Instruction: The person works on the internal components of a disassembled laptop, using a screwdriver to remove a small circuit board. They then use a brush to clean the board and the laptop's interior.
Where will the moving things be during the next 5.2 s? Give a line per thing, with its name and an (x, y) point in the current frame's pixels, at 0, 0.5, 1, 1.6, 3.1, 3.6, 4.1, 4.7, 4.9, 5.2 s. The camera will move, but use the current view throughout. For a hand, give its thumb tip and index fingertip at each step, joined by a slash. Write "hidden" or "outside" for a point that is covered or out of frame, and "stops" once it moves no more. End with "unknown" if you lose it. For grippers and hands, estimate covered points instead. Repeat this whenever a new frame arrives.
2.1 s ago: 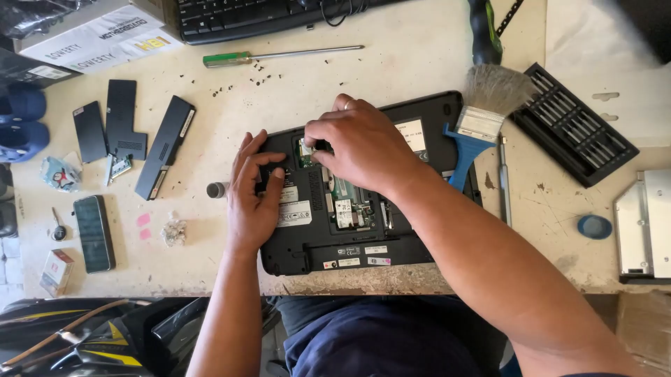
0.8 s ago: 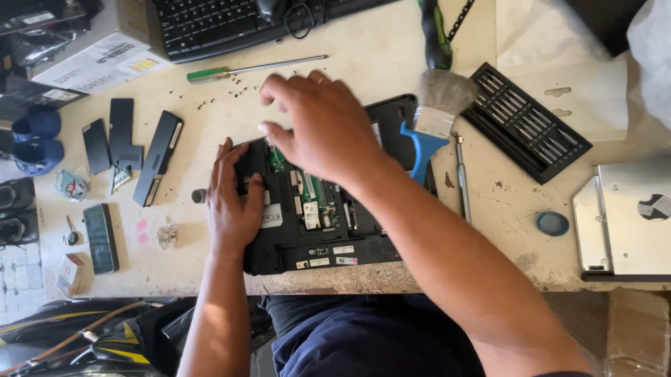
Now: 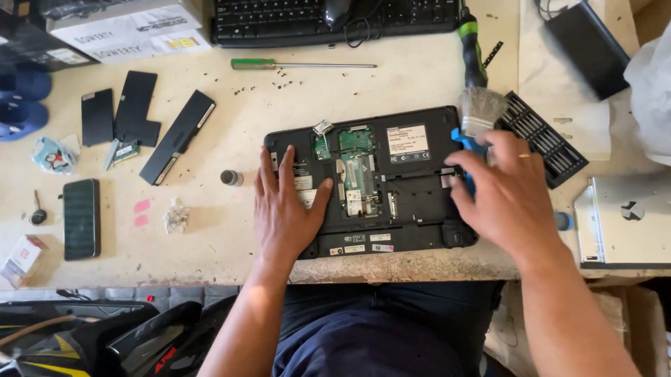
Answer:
black laptop with open underside: (369, 183) (365, 189) (364, 188) (346, 211) (314, 318) (302, 300) stops
blue-handled paintbrush: (473, 139) (487, 132) (515, 94) stops
left hand: (330, 182)/(289, 146) (326, 185)/(288, 149) (324, 187)/(291, 152) (314, 185)/(295, 136) (320, 273)/(354, 200) (308, 256)/(350, 196) (309, 257)/(350, 196) (311, 255)/(349, 193) stops
right hand: (453, 190)/(453, 162) (491, 163)/(489, 147) (442, 181)/(463, 150) (418, 238)/(474, 179) unknown

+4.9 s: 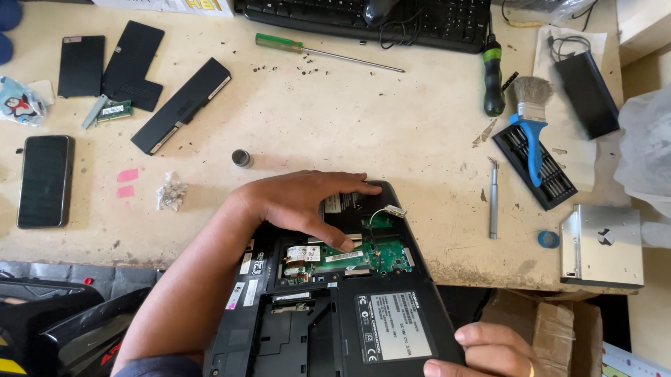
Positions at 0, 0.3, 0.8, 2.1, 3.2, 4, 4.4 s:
black laptop with open underside: (333, 293) (333, 292) (335, 291) (373, 225) (373, 204) (376, 205) (378, 204)
small wireless circuit card with white label: (395, 212) (395, 212) (395, 212) (395, 212) (395, 212) (323, 127) (315, 125)
left hand: (348, 249)/(380, 189) (349, 248)/(380, 189) (348, 247)/(380, 187) (365, 196)/(332, 131) (325, 201)/(306, 153) (329, 149)/(351, 126) (335, 154)/(342, 126)
right hand: outside/(427, 361) outside/(428, 360) outside/(435, 359) (497, 235)/(463, 205) (496, 167)/(437, 131) (485, 150)/(469, 141) (486, 149)/(469, 140)

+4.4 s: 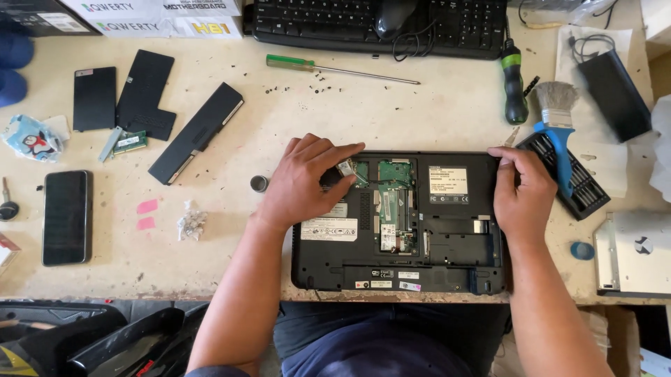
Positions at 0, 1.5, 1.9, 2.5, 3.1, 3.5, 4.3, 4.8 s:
small wireless circuit card with white label: (346, 168) (353, 171) (358, 170) (360, 169) (358, 165) (359, 166) (361, 170) (363, 172)
left hand: (354, 175)/(361, 146) (349, 172)/(347, 166) (351, 170)/(346, 166) (354, 171)/(342, 174) (353, 173)/(356, 157) stops
right hand: (510, 160)/(492, 151) (507, 159)/(491, 151) (508, 159)/(491, 151) (508, 159)/(491, 151) (494, 153)/(488, 141) (371, 175)/(374, 174) (363, 178)/(361, 179) (362, 175)/(361, 177)

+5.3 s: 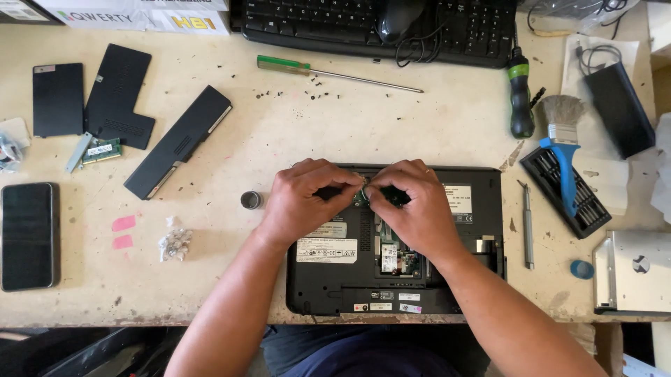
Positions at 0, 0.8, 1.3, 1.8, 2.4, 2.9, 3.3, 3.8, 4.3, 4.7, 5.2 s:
small wireless circuit card with white label: (365, 181) (362, 185) (348, 172) (357, 175) (362, 182) (365, 186) (365, 189) (365, 188) (366, 188) (363, 187) (360, 188)
left hand: (355, 185)/(359, 180) (355, 189)/(356, 185) (349, 175)/(355, 163) (350, 177)/(354, 169) (350, 190)/(367, 168) (352, 191)/(370, 173) (352, 195)/(366, 185) (352, 194)/(366, 183) (357, 204)/(366, 186) (358, 191)/(363, 179) (351, 193)/(355, 176)
right hand: (367, 190)/(369, 192) (362, 201)/(370, 195) (365, 204)/(368, 179) (365, 203)/(361, 176) (367, 202)/(374, 177) (367, 200)/(375, 181) (366, 198)/(369, 184) (367, 200)/(369, 180) (366, 200)/(374, 172) (365, 203)/(377, 174) (364, 209)/(376, 181)

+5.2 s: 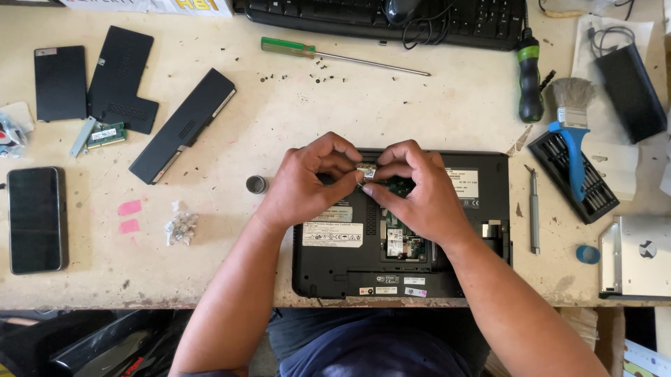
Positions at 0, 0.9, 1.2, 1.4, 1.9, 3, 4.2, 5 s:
left hand: (356, 177)/(361, 159) (360, 174)/(367, 157) (362, 177)/(369, 161) (362, 177)/(369, 162) (364, 184)/(369, 170) (363, 183)/(368, 170) (359, 173)/(365, 158) (364, 181)/(367, 159)
right hand: (369, 194)/(381, 165) (371, 189)/(384, 164) (369, 187)/(380, 170) (368, 187)/(377, 176) (370, 187)/(377, 181) (373, 183)/(375, 179) (371, 184)/(373, 170) (372, 180)/(378, 164)

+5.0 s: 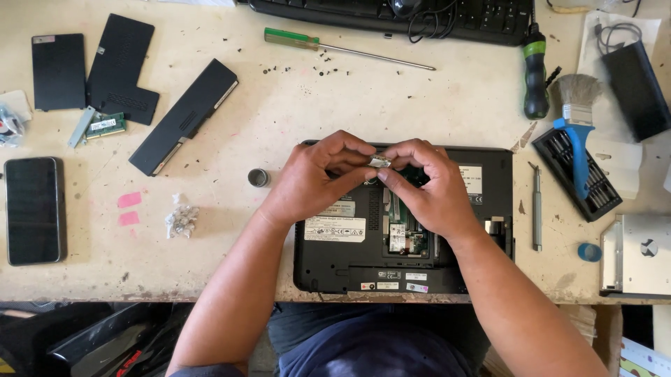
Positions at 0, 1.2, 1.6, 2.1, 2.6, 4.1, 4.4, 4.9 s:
left hand: (368, 174)/(372, 153) (366, 176)/(364, 156) (366, 175)/(364, 156) (366, 175)/(365, 157) (366, 175)/(366, 156) (366, 175)/(366, 169) (365, 177)/(366, 172) (366, 177)/(365, 175)
right hand: (376, 174)/(383, 158) (383, 168)/(388, 158) (383, 169)/(387, 159) (383, 170)/(386, 160) (382, 171)/(386, 162) (383, 177)/(386, 168) stops

